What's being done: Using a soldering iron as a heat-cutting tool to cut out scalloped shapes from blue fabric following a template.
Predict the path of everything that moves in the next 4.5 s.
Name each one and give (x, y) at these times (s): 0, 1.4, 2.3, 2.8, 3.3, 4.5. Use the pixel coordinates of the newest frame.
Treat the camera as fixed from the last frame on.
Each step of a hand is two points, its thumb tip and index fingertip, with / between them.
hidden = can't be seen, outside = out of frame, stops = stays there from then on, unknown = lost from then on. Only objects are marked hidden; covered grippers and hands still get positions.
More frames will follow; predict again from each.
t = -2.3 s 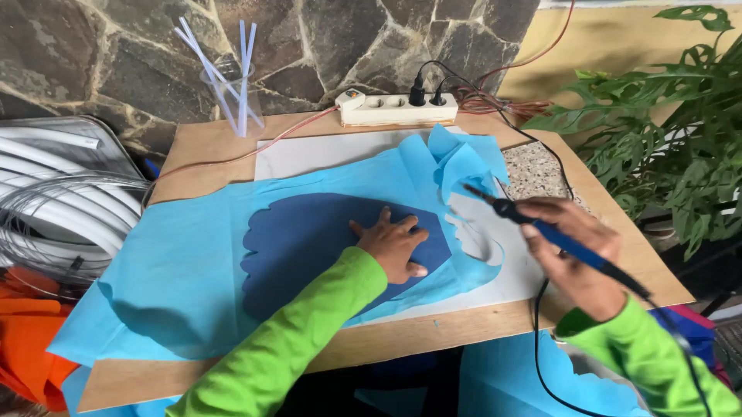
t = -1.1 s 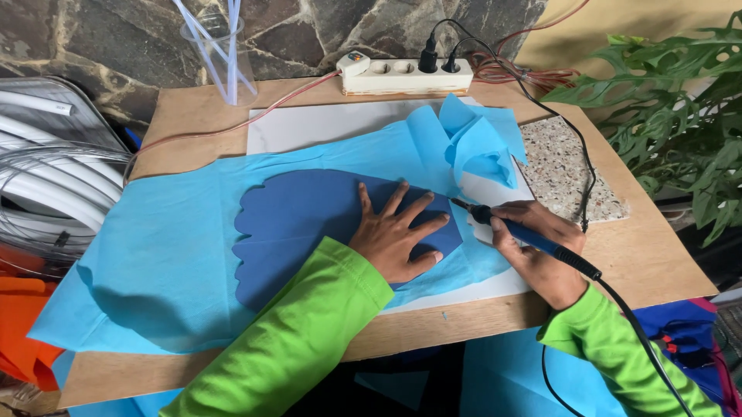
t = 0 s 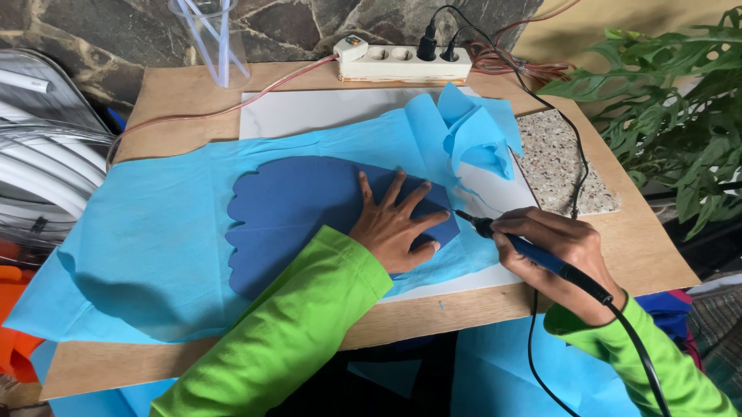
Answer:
blue and black soldering iron: (524, 248) (533, 230) (520, 230) (526, 254) (535, 269) (479, 198)
right hand: (498, 236)/(496, 231) (507, 211)/(505, 214) (490, 209)/(491, 217) (495, 233)/(495, 240) (507, 254)/(506, 256) (465, 221)/(469, 209)

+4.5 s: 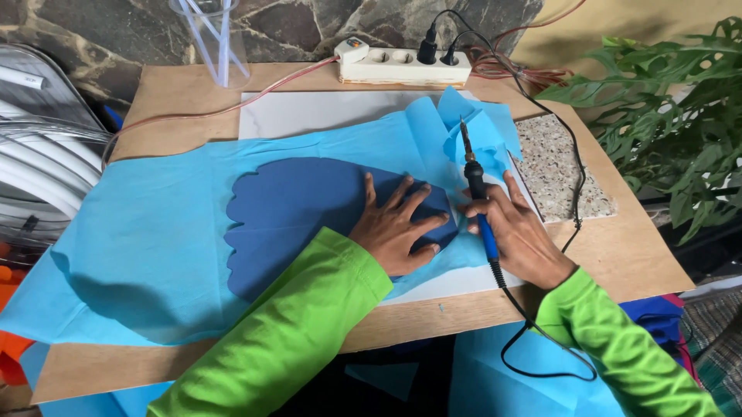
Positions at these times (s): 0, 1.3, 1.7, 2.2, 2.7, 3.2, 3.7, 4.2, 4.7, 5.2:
blue and black soldering iron: (480, 202) (533, 153) (485, 151) (482, 151) (495, 158) (509, 160) (527, 164) (535, 172) (541, 177) (536, 172)
left hand: (433, 249)/(443, 222) (431, 243)/(433, 207) stops
right hand: (466, 224)/(470, 213) (528, 152)/(509, 140) (466, 148)/(457, 148) (464, 146)/(455, 152) (473, 152)/(470, 163) (486, 152)/(483, 165) (505, 157)/(497, 165) (512, 164)/(507, 175) (519, 170)/(510, 178) (519, 161)/(508, 171)

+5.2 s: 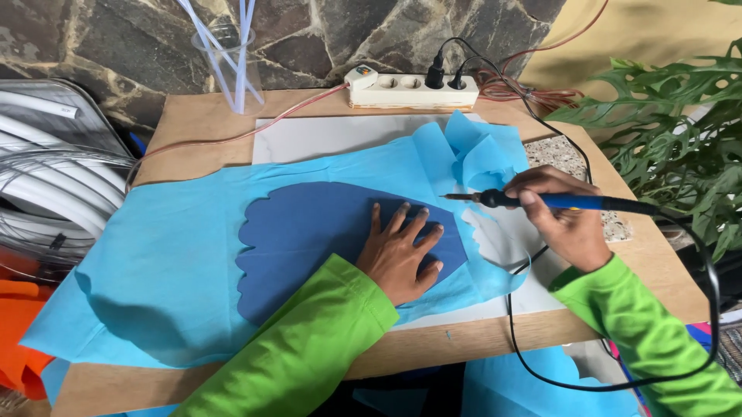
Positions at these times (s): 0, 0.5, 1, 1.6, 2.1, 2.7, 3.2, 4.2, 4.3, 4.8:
blue and black soldering iron: (540, 200) (500, 194) (510, 193) (537, 198) (560, 211) (460, 196) (549, 229) (456, 166) (440, 163) (420, 160)
left hand: (440, 265)/(440, 229) (437, 266)/(438, 231) (436, 267)/(439, 232) (436, 268)/(439, 233) (439, 266)/(439, 231) (436, 267)/(437, 233) (427, 275)/(427, 235) (420, 271)/(401, 220) (414, 265)/(393, 218) (412, 262)/(381, 212)
right hand: (522, 189)/(512, 199) (476, 188)/(469, 192) (486, 185)/(481, 194) (512, 191)/(507, 205) (542, 223)/(535, 193) (447, 208)/(451, 201) (561, 253)/(533, 208) (439, 163)/(435, 159) (423, 159)/(420, 156) (403, 156)/(399, 157)

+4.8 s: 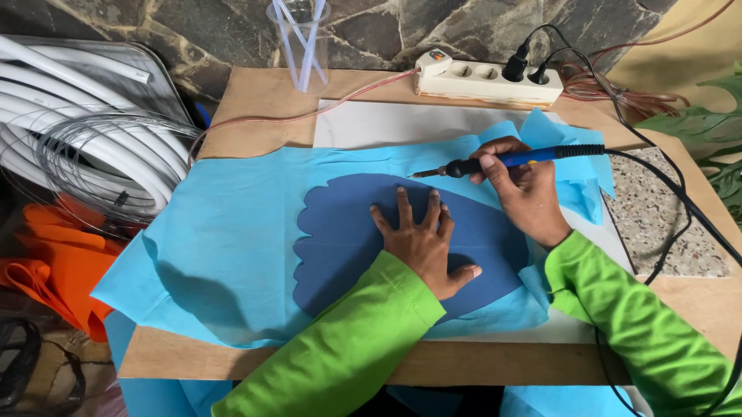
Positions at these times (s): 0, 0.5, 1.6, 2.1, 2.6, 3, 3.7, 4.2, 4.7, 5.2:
blue and black soldering iron: (503, 161) (501, 164) (529, 176) (541, 180) (553, 180) (562, 182) (587, 187) (603, 191) (568, 152) (451, 139)
left hand: (476, 270)/(444, 211) (476, 271)/(443, 210) (476, 271)/(444, 211) (479, 270)/(445, 210) (477, 270)/(451, 208) (479, 270)/(453, 206) (485, 268)/(452, 204) (484, 269)/(451, 206) (482, 274)/(431, 206) (462, 263)/(431, 210)
right hand: (484, 155)/(478, 155) (479, 158)/(473, 161) (506, 171)/(504, 177) (519, 176)/(515, 179) (530, 174)/(525, 180) (540, 178)/(532, 180) (563, 179)/(554, 184) (577, 185)/(568, 190) (551, 145)/(540, 148) (431, 135)/(428, 137)

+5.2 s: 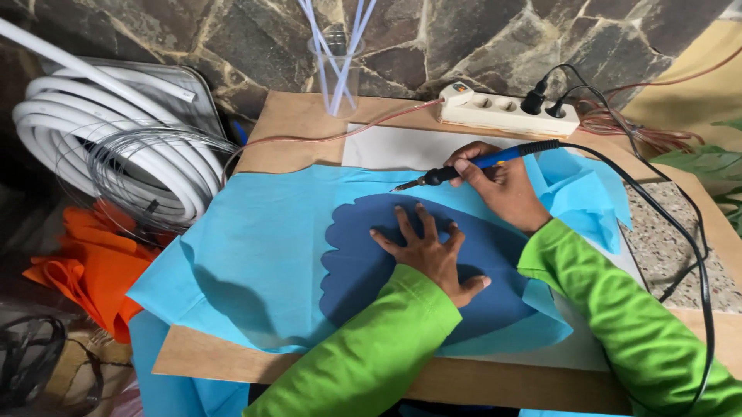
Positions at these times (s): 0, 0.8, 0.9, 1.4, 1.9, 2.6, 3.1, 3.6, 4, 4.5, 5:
blue and black soldering iron: (475, 164) (476, 168) (480, 169) (495, 171) (509, 173) (529, 182) (549, 188) (569, 197) (557, 163) (431, 150) (425, 154)
left hand: (482, 282)/(452, 230) (481, 280)/(452, 230) (482, 280)/(453, 230) (482, 279)/(452, 230) (482, 280)/(453, 231) (485, 280)/(453, 229) (486, 280)/(454, 230) (465, 265)/(451, 230) (465, 266)/(424, 220) (461, 269)/(407, 217) (460, 270)/(403, 216)
right hand: (457, 160)/(453, 162) (456, 165)/(453, 168) (459, 166)/(456, 170) (472, 168)/(471, 176) (485, 171)/(483, 179) (505, 177)/(505, 187) (521, 182)/(519, 192) (544, 193)/(539, 200) (538, 156)/(531, 161) (413, 151)/(408, 152) (408, 152)/(405, 157)

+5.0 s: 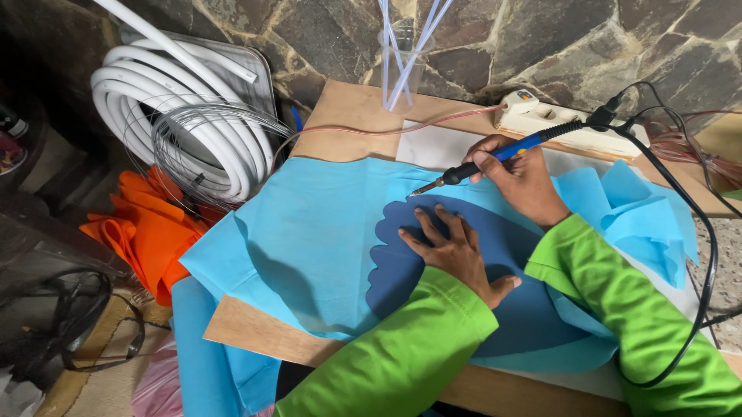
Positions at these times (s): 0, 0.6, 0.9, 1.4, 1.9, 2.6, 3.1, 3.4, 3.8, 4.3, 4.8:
blue and black soldering iron: (494, 159) (501, 158) (509, 159) (525, 161) (537, 163) (550, 160) (492, 176) (488, 177) (478, 180) (476, 188) (480, 191)
left hand: (513, 281)/(458, 219) (512, 282)/(459, 220) (512, 281)/(460, 219) (511, 283)/(459, 220) (512, 282)/(459, 219) (491, 274)/(454, 221) (485, 272)/(450, 225) stops
right hand: (476, 155)/(472, 159) (485, 156)/(481, 162) (491, 157)/(490, 162) (505, 158)/(503, 165) (516, 161)/(515, 166) (529, 155)/(527, 161) (471, 171)/(472, 176) (470, 169)/(470, 177) (456, 169)/(457, 180) (452, 179)/(455, 188) (457, 180)/(458, 190)

